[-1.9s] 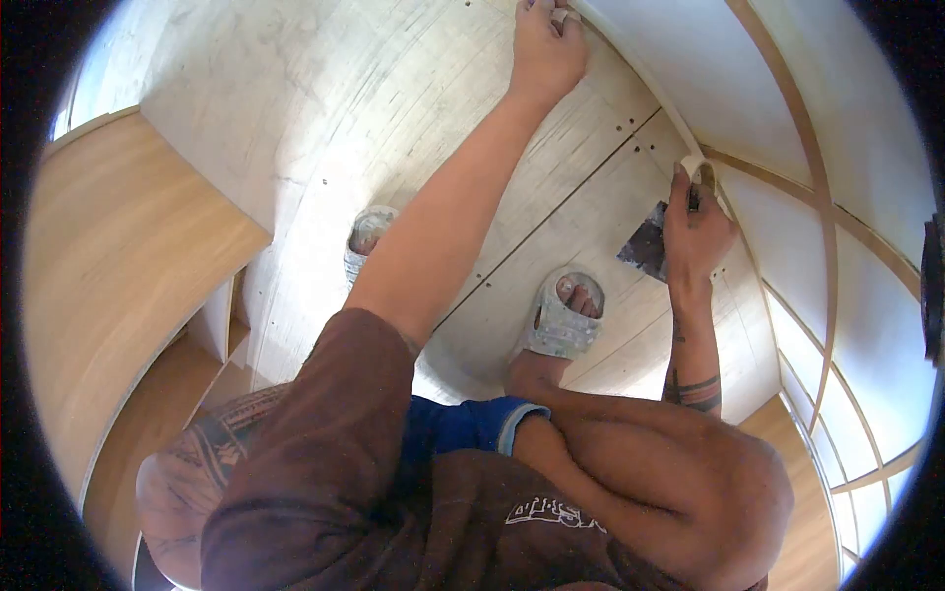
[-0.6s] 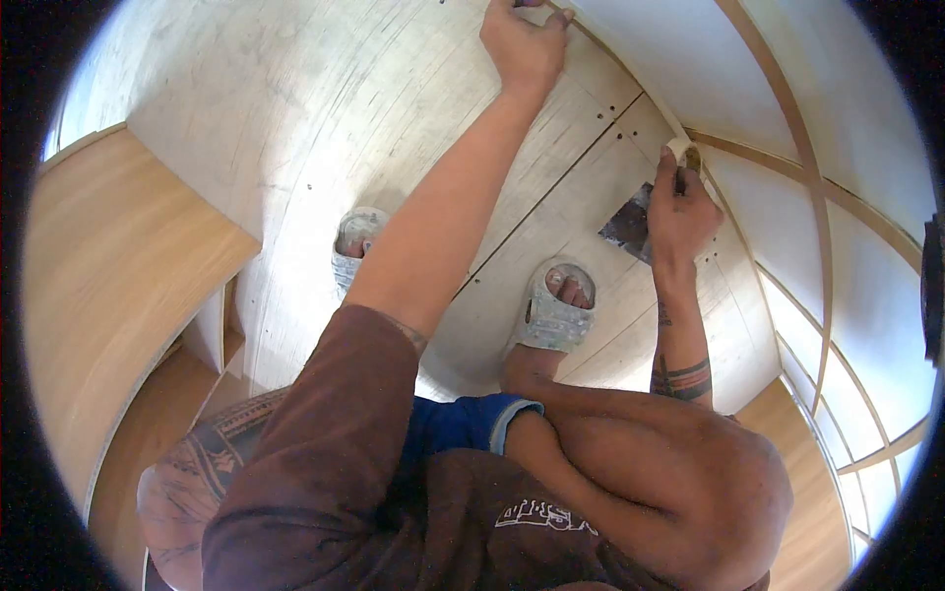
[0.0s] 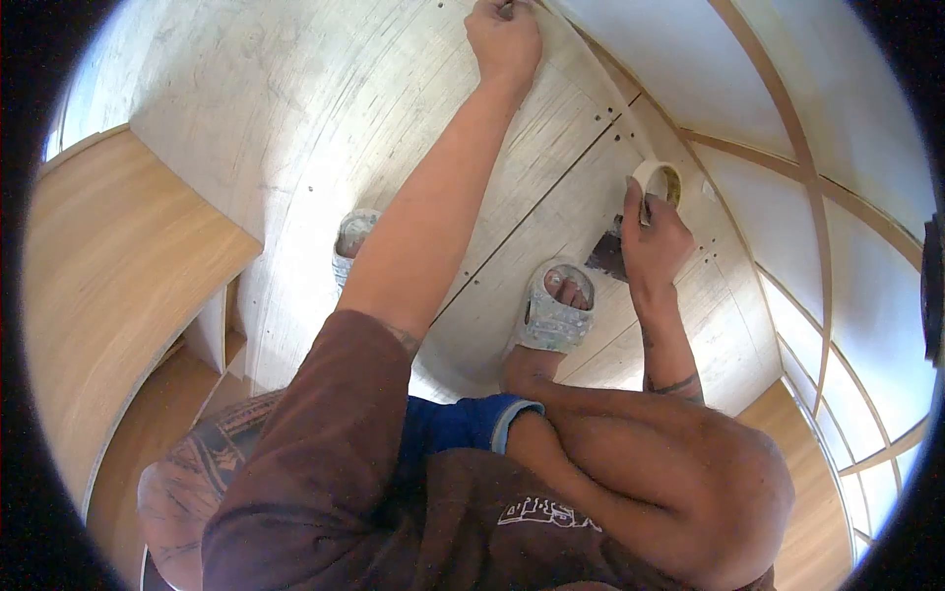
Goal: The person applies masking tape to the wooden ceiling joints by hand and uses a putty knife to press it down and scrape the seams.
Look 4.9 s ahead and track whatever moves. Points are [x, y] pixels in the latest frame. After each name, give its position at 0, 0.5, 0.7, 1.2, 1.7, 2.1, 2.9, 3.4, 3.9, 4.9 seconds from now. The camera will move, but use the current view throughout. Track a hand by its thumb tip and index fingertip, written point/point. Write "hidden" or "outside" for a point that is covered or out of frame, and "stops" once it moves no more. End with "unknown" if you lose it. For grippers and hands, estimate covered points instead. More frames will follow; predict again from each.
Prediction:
roll of cream masking tape: [657, 188] [684, 165] [686, 162] [685, 157] [683, 161] [683, 157] [679, 154] [681, 158] stops
flat metal putty knife: [616, 251] [633, 225] [631, 222] [625, 212] [624, 211] [626, 215] [629, 217] [627, 218] [628, 217] [637, 232]
left hand: [522, 6]/outside [524, 3]/outside [526, 10]/outside [523, 1]/outside outside outside [617, 84]/[618, 70] [566, 8]/[566, 6] [633, 67]/[625, 58] [676, 117]/[674, 98]
right hand: [634, 180]/[642, 202] [658, 153]/[668, 175] [665, 146]/[672, 169] [671, 138]/[672, 157] [663, 140]/[669, 158] [664, 141]/[669, 156] [663, 140]/[667, 165] [666, 142]/[671, 161] [665, 141]/[669, 162] [660, 154]/[667, 158]

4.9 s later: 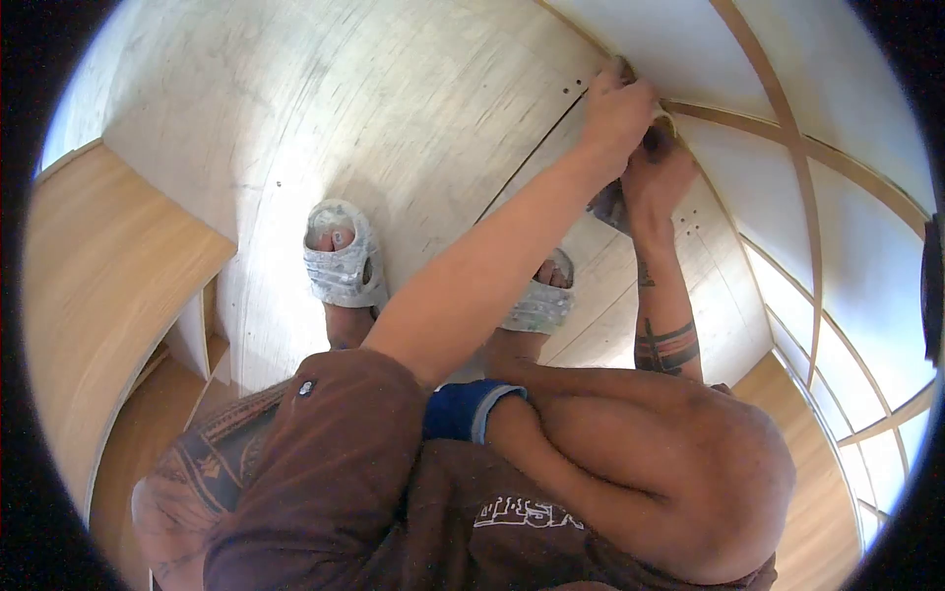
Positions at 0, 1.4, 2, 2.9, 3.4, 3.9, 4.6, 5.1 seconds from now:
roll of cream masking tape: [660, 134] [670, 168] [678, 165] [679, 162] stops
flat metal putty knife: [614, 205] [624, 231] [630, 227] [634, 225] [635, 226] [634, 225] [633, 225] [567, 83]
left hand: [648, 85]/[645, 67] [628, 99]/[633, 93] [647, 132]/[652, 130] [663, 115]/[670, 115] outside outside [646, 209]/[636, 177] [568, 104]/[555, 96]
right hand: [634, 125]/[642, 129] [638, 160]/[651, 177] [650, 156]/[661, 172] [651, 152]/[662, 168] [652, 149]/[664, 168] [651, 149]/[664, 167] stops

